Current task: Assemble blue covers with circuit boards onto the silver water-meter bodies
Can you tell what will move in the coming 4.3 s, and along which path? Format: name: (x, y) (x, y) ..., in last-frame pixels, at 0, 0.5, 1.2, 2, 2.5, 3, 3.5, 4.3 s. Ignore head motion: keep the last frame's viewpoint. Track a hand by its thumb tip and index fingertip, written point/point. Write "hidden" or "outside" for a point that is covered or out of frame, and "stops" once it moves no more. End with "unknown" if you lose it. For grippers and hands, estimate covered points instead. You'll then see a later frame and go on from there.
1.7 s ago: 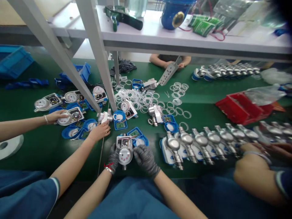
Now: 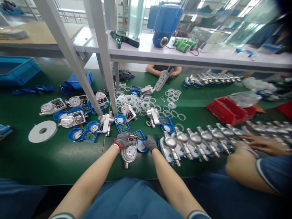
silver water-meter body: (130, 151) (127, 155) (124, 155) (123, 157) (124, 158) (123, 155) (126, 158) (129, 145)
blue cover with circuit board: (141, 142) (137, 144) (130, 144) (125, 147) (126, 147) (123, 147) (126, 149) (129, 142)
left hand: (134, 142)/(132, 135) (127, 142)/(125, 137) (124, 141)/(125, 139) (119, 142)/(120, 141) (121, 142)/(123, 139) (120, 147)/(116, 141) (120, 147)/(117, 142) (126, 143)/(120, 137)
right hand: (143, 141)/(145, 136) (144, 144)/(140, 139) (129, 144)/(130, 136) (122, 148)/(126, 136) (123, 153)/(127, 139) (120, 155)/(124, 141) (125, 135)/(123, 140) (135, 141)/(135, 137)

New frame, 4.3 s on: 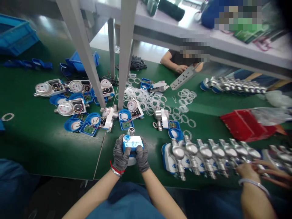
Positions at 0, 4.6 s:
silver water-meter body: (132, 150) (167, 162)
blue cover with circuit board: (132, 145) (157, 164)
blue cover with circuit board: (125, 119) (145, 158)
left hand: (129, 148)/(123, 137) (146, 172)/(146, 162)
right hand: (140, 147)/(140, 140) (152, 164)/(149, 161)

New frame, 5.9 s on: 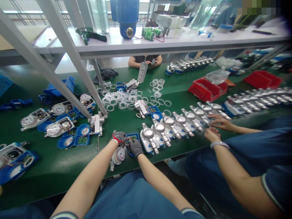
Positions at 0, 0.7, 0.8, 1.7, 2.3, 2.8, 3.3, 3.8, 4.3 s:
silver water-meter body: hidden (118, 152) (118, 154) (117, 151) (114, 150) (116, 148) (115, 147) stops
blue cover with circuit board: (133, 143) (128, 140) stops
right hand: (130, 141)/(129, 142) (132, 128)/(131, 128) (132, 127)/(130, 125) (121, 138)/(121, 138) (114, 136)/(114, 136) unknown

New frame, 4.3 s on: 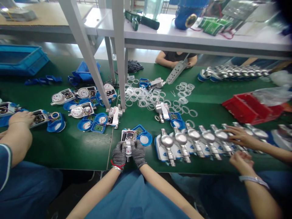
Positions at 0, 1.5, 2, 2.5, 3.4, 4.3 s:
blue cover with circuit board: (143, 136) (140, 138) (137, 137) (138, 138) (136, 138) (134, 139)

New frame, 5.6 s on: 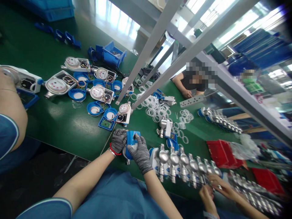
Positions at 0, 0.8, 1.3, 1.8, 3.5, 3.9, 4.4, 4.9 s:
silver water-meter body: (128, 152) (127, 152) (128, 149) (131, 146) (137, 148) (137, 150) (153, 154) (153, 154)
blue cover with circuit board: (133, 141) (133, 141) (131, 140) (133, 144) (138, 161) (135, 161) (146, 161) (148, 152)
silver water-meter body: (124, 113) (124, 113) (124, 113) (124, 113) (124, 113) (124, 113) (124, 113) (124, 125)
blue cover with circuit board: (109, 119) (109, 119) (109, 119) (109, 119) (109, 119) (109, 119) (109, 119) (111, 130)
left hand: (127, 137)/(129, 134) (126, 135)/(127, 132) (124, 139)/(122, 132) (131, 141)/(126, 132) (138, 167)/(139, 150) (139, 154)/(135, 146) (137, 131)/(143, 130) (132, 129)/(129, 124)
right hand: (129, 146)/(136, 135) (131, 148)/(136, 134) (125, 150)/(130, 136) (140, 131)/(134, 134) (147, 155)/(137, 160) (143, 156)/(142, 148) (157, 154)/(161, 147) (138, 156)/(136, 149)

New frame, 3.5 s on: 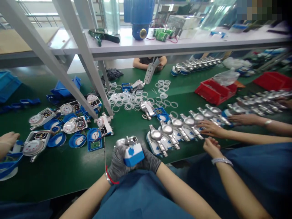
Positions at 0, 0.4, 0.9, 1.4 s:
silver water-meter body: (127, 147) (132, 147) (143, 142) (143, 141)
blue cover with circuit board: (134, 156) (135, 158) (140, 151) (139, 143)
silver water-meter body: (104, 125) (104, 125) (104, 125) (112, 135)
blue cover with circuit board: (94, 139) (94, 139) (94, 139) (102, 148)
left hand: (132, 162)/(126, 148) (130, 150)/(129, 145) (121, 133)/(125, 127) (116, 134)/(112, 132)
right hand: (137, 146)/(131, 157) (137, 149)/(136, 142) (143, 139)/(144, 131) (131, 153)/(128, 148)

